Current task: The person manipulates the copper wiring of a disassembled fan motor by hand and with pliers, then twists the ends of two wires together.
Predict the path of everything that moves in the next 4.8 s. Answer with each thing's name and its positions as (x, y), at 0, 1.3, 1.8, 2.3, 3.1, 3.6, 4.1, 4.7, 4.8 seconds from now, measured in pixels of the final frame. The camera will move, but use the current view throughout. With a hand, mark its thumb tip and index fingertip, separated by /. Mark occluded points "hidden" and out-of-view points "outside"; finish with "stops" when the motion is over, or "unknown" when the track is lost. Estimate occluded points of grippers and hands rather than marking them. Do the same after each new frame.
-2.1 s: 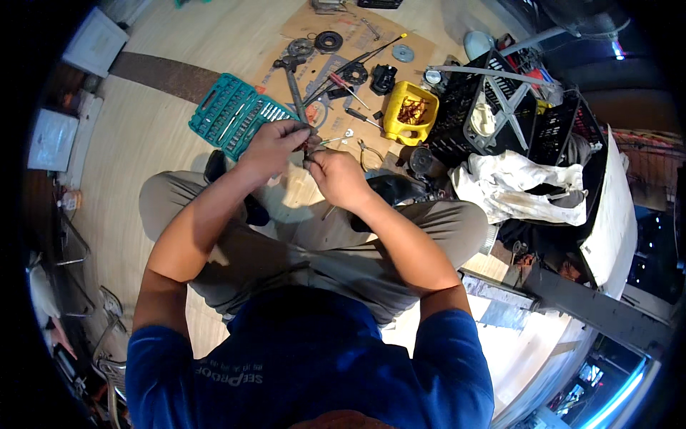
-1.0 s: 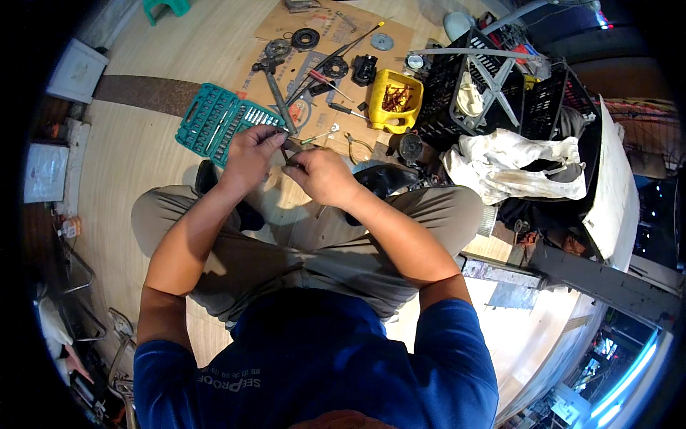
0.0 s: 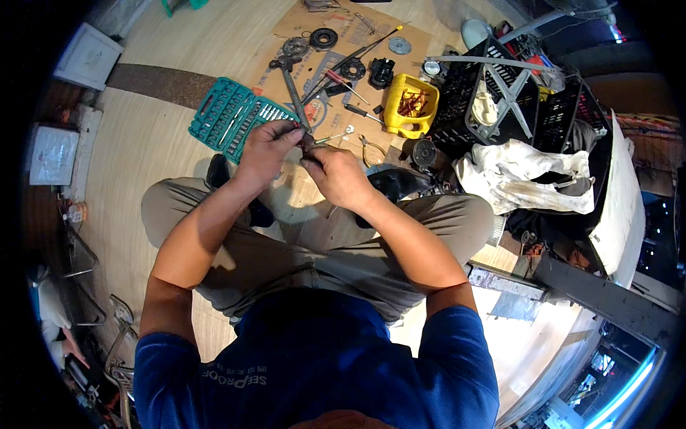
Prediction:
left hand: (300, 132)/(304, 133) (290, 121)/(304, 119) (296, 129)/(305, 131) (296, 128)/(302, 132) (294, 125)/(305, 127) (294, 124)/(302, 125) (298, 131)/(304, 133) (298, 135)/(297, 130) (289, 136)/(288, 133)
right hand: (308, 166)/(310, 158) (322, 146)/(311, 157) (301, 170)/(303, 173) (304, 167)/(306, 167) (309, 167)/(314, 180) (304, 163)/(306, 172) (306, 166)/(315, 168) (374, 154)/(386, 158) (382, 133)/(392, 139)

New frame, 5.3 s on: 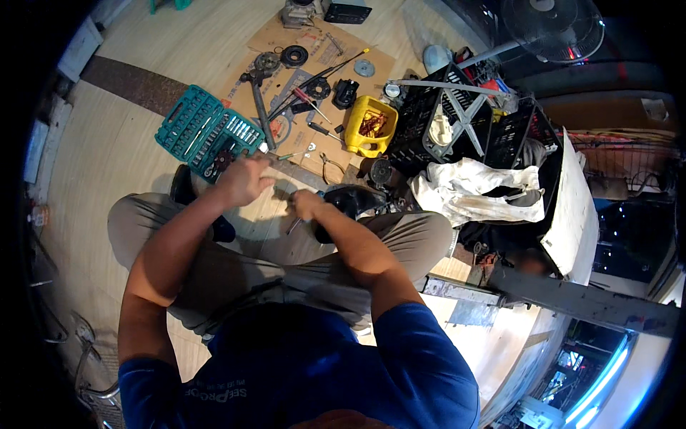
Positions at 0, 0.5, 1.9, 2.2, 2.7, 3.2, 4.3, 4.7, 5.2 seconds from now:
round motor armature with copper windings: (223, 160) (223, 160) (229, 147) (257, 101) (243, 102) (242, 91) (234, 88) (247, 101) (270, 113)
left hand: (271, 180)/(266, 166) (270, 209)/(268, 194) (231, 160)/(217, 153) (236, 92)/(254, 96) (198, 72)/(256, 79) (199, 67)/(254, 75) (196, 71)/(247, 74) (209, 78)/(257, 82) (227, 86)/(269, 94)
right hand: (289, 209)/(292, 202) (304, 202)/(309, 195) (344, 155)/(351, 149) (339, 149)/(345, 139) (310, 148)/(314, 138) (297, 142)/(305, 134) (298, 142)/(304, 133) (287, 120)/(287, 106) (281, 123)/(284, 103)

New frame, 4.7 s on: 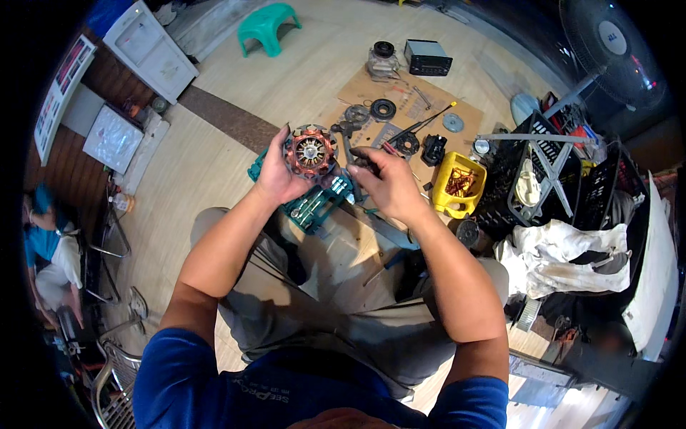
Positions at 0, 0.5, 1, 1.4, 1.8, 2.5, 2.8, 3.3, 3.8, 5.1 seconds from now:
round motor armature with copper windings: (310, 151) (322, 163) (323, 153) (324, 152) (326, 152) (334, 156) (334, 157) (337, 160) (337, 158) (337, 164)
left hand: (282, 126)/(327, 134) (298, 135)/(338, 146) (295, 127)/(341, 137) (289, 127)/(342, 139) (291, 131)/(348, 156) (305, 130)/(350, 146) (309, 134)/(350, 145) (321, 142)/(351, 151) (323, 145)/(348, 147) (319, 152)/(343, 145)

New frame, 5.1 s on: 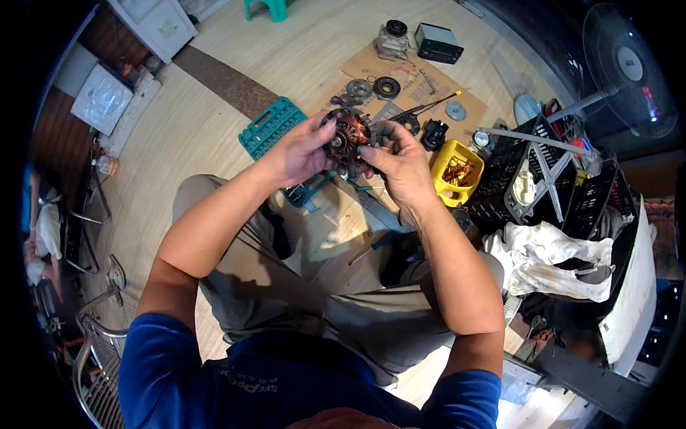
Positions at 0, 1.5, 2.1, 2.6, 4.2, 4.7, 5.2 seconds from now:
left hand: (331, 120)/(355, 117) (327, 114)/(357, 109) (319, 103)/(361, 117) (328, 112)/(362, 123) (361, 159)/(350, 110) (358, 162)/(341, 109) (354, 163)/(342, 107)
right hand: (362, 149)/(369, 130) (348, 159)/(356, 124) (361, 149)/(365, 136) (356, 150)/(360, 140) (368, 157)/(371, 148) (364, 155)/(364, 146) (365, 157)/(364, 145)

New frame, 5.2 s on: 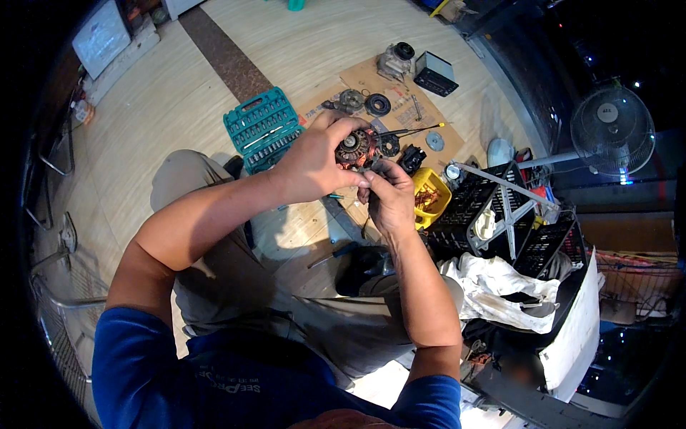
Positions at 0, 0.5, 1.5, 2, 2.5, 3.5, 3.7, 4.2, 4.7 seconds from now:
round motor armature with copper windings: (357, 147) (353, 143) (348, 131) (350, 139) (345, 139) (352, 151) (345, 151) (345, 151) (355, 152)
left hand: (360, 178)/(361, 123) (362, 178)/(358, 121) (331, 108)/(369, 126) (329, 107)/(368, 132) (329, 105)/(365, 128) (326, 101)/(372, 142) (328, 101)/(370, 149) (332, 106)/(366, 151) (340, 106)/(383, 131)
right hand: (367, 174)/(367, 162) (371, 172)/(368, 162) (393, 158)/(387, 154) (381, 161)/(375, 157) (374, 165)/(371, 157) (364, 184)/(374, 159) (357, 186)/(368, 162) (353, 187)/(368, 168) (360, 181)/(381, 161)

